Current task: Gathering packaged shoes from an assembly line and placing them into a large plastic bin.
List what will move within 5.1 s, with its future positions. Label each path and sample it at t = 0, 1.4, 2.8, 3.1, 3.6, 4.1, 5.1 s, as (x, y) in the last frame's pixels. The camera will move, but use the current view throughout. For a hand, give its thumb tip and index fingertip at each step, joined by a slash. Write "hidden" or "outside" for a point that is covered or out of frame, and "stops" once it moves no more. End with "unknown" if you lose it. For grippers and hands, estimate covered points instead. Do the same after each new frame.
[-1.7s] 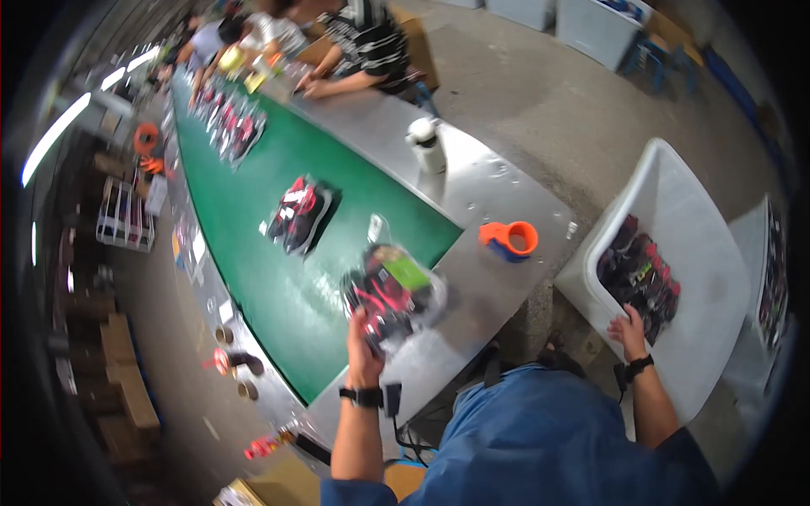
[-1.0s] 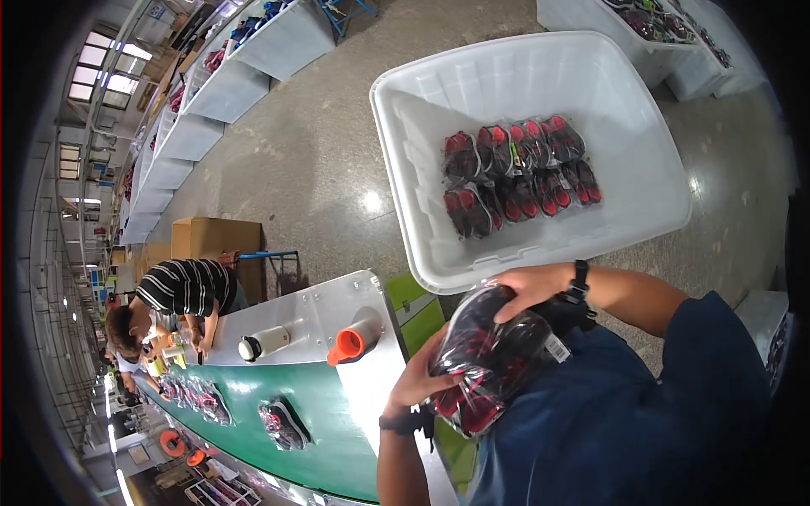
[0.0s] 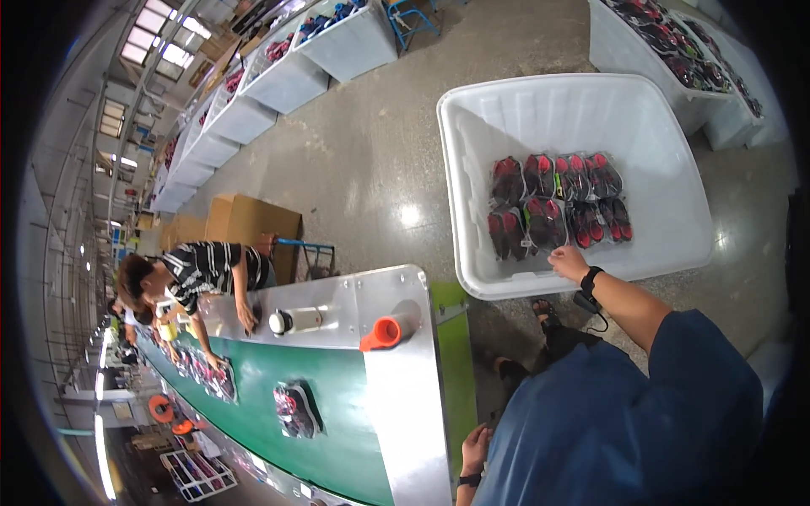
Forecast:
bagged pair of black and red shoes: (297, 409) (318, 404) (351, 396) (400, 351) (523, 359) (580, 239) (590, 218)
left hand: (485, 431)/(486, 426) (316, 407)/(337, 408) (320, 435)/(328, 419) (352, 388)/(364, 373) (507, 348)/(499, 303) (481, 374)/(471, 363) (468, 416)/(463, 408)
right hand: (550, 257)/(554, 263) (559, 319)/(565, 315) (519, 322)/(518, 315) (550, 293)/(547, 284) (572, 321)/(562, 307) (632, 242)/(626, 247) (626, 245)/(627, 254)

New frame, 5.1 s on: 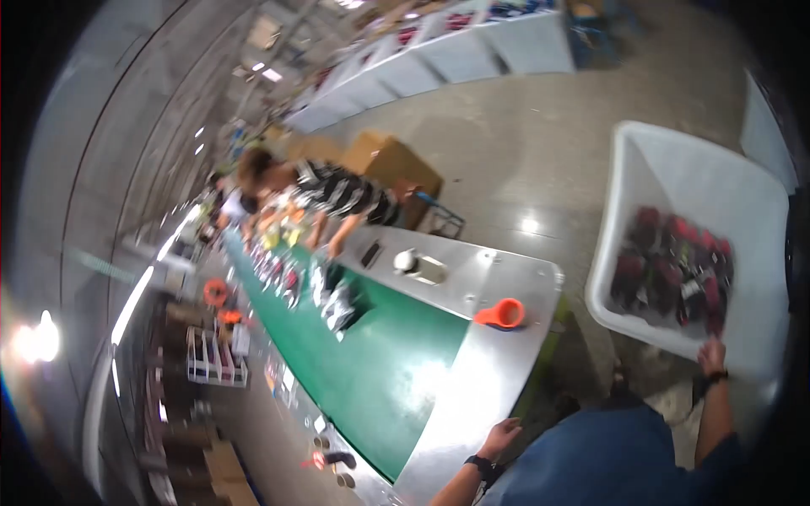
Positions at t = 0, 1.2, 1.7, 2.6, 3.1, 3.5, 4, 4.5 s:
bagged pair of black and red shoes: (339, 307) (339, 307) (348, 318) (368, 376) (407, 379) (576, 377) (641, 353) (653, 343)
left hand: (514, 427)/(511, 418) (320, 406)/(321, 405) (334, 328)/(328, 321) (351, 386)/(359, 394) (387, 405)/(387, 383) (571, 373)/(584, 332) (652, 336)/(645, 321) (623, 346)/(621, 348)
right hand: (708, 327)/(706, 336) (661, 321)/(665, 313) (646, 357)/(657, 345) (609, 356)/(609, 343) (566, 336)/(566, 320) (639, 343)/(626, 330) (711, 298)/(710, 311) (691, 291)/(697, 287)

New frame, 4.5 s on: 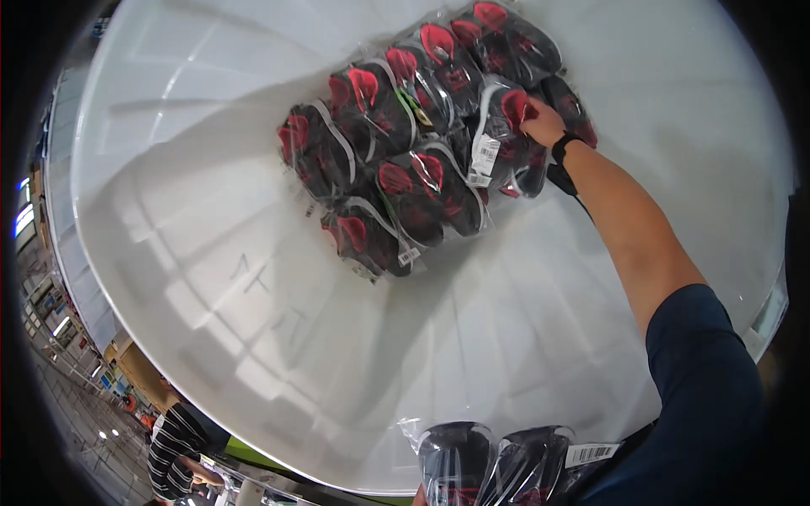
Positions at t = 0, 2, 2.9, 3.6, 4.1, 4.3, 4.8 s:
bagged pair of black and red shoes: (506, 137) (474, 154) stops
bagged pair of black and red shoes: (496, 466) (554, 112) stops
left hand: outside/(445, 492) (489, 454)/(504, 435) (403, 457)/(401, 437) (507, 499)/(503, 492) outside outside (328, 499)/(322, 498)
right hand: (517, 122)/(523, 101) (657, 389)/(644, 372) (688, 361)/(687, 355) (530, 480)/(513, 471) outside/(411, 494) outside outside/(465, 493)

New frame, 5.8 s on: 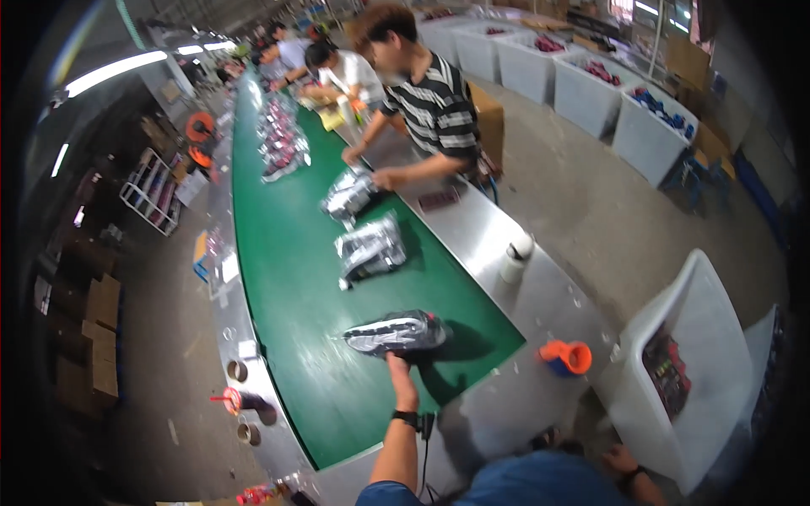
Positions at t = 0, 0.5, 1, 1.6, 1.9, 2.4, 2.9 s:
bagged pair of black and red shoes: (397, 334) (420, 369) (593, 350) (713, 388) (682, 427) (681, 434) hidden
left hand: (395, 358)/(395, 346) (388, 381)/(406, 365) (558, 367)/(574, 349) (689, 405)/(679, 402) (643, 447)/(634, 440) (600, 464)/(588, 462) (541, 500)/(530, 494)
right hand: (604, 457)/(608, 453) (614, 433)/(613, 428) (634, 427)/(662, 385) (693, 412)/(708, 393) (670, 437)/(678, 426) (667, 426)/(672, 420) (644, 403)/(644, 395)

